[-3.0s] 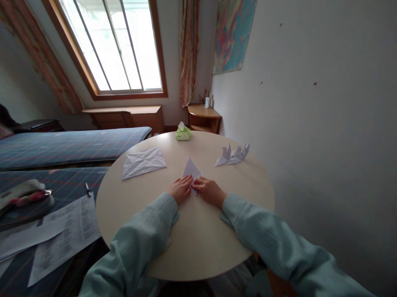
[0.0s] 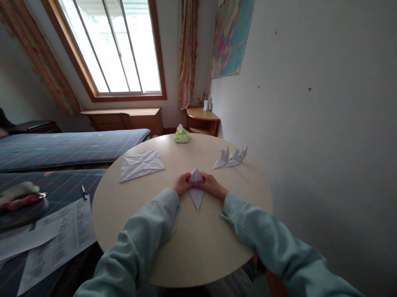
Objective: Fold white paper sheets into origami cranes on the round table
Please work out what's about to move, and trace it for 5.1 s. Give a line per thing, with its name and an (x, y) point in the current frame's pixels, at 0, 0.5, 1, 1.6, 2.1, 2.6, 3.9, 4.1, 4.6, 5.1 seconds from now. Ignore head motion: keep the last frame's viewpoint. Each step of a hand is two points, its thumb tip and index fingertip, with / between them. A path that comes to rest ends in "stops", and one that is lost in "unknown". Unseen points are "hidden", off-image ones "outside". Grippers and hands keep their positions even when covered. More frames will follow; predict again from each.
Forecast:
partly folded white origami paper: (197, 188) (196, 190) (194, 190) (194, 190) (195, 190) (195, 184) (193, 181) (193, 181) (193, 181) (193, 186)
left hand: (195, 185)/(194, 182) (196, 183)/(194, 183) (196, 172)/(197, 173) (190, 186)/(189, 187) (189, 183)/(192, 177) (187, 186)/(197, 183) (190, 183)/(194, 181) (188, 183)/(194, 184) (187, 184)/(193, 183) (190, 186)/(196, 186)

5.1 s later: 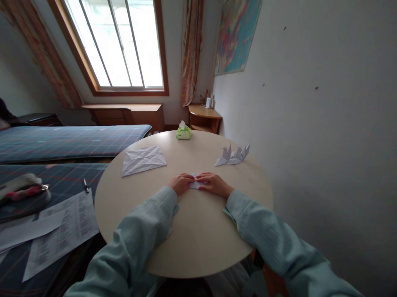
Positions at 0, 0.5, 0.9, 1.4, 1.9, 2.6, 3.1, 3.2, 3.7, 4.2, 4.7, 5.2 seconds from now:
partly folded white origami paper: (195, 182) (196, 180) (195, 181) (197, 178) (196, 178) (196, 182) (192, 174) (192, 178) (194, 179) stops
left hand: (191, 183)/(197, 182) (196, 182)/(197, 183) (193, 182)/(196, 181) (194, 182)/(194, 182) (192, 183)/(193, 169) (195, 186)/(192, 179) (189, 176)/(189, 176) (187, 180)/(191, 177) (189, 185)/(195, 181) (190, 192)/(194, 181) (189, 186)/(192, 186) (186, 189)/(191, 188)
right hand: (199, 188)/(195, 181) (199, 180)/(196, 180) (198, 181)/(196, 180) (196, 178)/(204, 174) (199, 178)/(201, 177) (199, 182)/(199, 181) (197, 176)/(196, 178) (198, 179)/(196, 181) (199, 183)/(197, 183) (199, 192)/(196, 188) (197, 184)/(198, 187) (199, 185)/(197, 183)

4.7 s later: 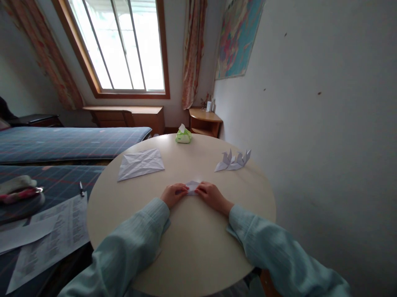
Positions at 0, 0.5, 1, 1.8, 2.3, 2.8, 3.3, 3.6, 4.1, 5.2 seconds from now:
partly folded white origami paper: (192, 188) (193, 189) (191, 196) (193, 197) (193, 193) (193, 194) (196, 194) (191, 180) (193, 187) (194, 190)
left hand: (187, 193)/(190, 193) (184, 196)/(189, 195) (188, 199)/(193, 191) (185, 198)/(193, 197) (190, 196)/(194, 192) (191, 199)/(194, 197) (188, 195)/(193, 192) (185, 184)/(187, 186) (195, 184)/(197, 189) (193, 186)/(194, 189)
right hand: (195, 191)/(197, 194) (197, 192)/(195, 190) (196, 194)/(194, 197) (197, 205)/(195, 199) (197, 195)/(195, 195) (197, 196)/(193, 197) (201, 187)/(195, 192) (211, 174)/(197, 179) (196, 185)/(196, 188) (194, 186)/(199, 190)

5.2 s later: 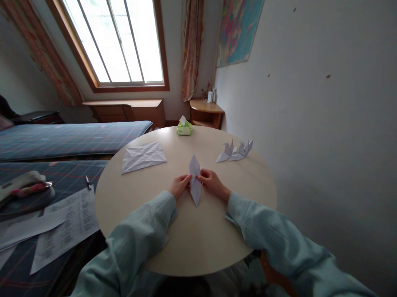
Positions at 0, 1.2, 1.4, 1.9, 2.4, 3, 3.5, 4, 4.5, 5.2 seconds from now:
partly folded white origami paper: (195, 180) (197, 177) (197, 178) (194, 176) (195, 177) (193, 181) (188, 183) (192, 184) stops
left hand: (195, 176)/(196, 180) (196, 177)/(199, 181) (196, 176)/(199, 179) (193, 173)/(193, 175) (195, 175)/(195, 176) (194, 176)/(191, 176) (189, 179)/(193, 173) (188, 190)/(192, 181) (190, 179)/(190, 181) (191, 183)/(193, 175)
right hand: (196, 176)/(201, 180) (195, 173)/(200, 180) (197, 173)/(200, 179) (198, 173)/(198, 177) (196, 174)/(195, 177) (193, 177)/(196, 182) (195, 182)/(187, 178) (198, 185)/(192, 181) (196, 179)/(196, 181) (197, 178)/(190, 175)

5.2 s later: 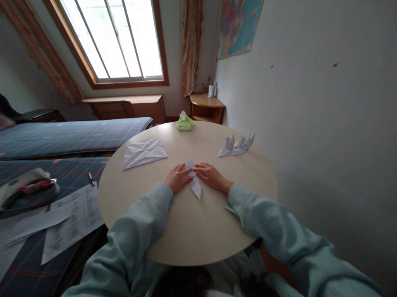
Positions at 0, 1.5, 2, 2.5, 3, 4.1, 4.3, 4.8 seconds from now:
right hand: (197, 174)/(191, 170) (200, 170)/(196, 168) (198, 174)/(196, 172) (197, 171)/(196, 174) (197, 179)/(195, 174) (199, 172)/(200, 175) (201, 168)/(201, 175) (199, 170)/(203, 166)

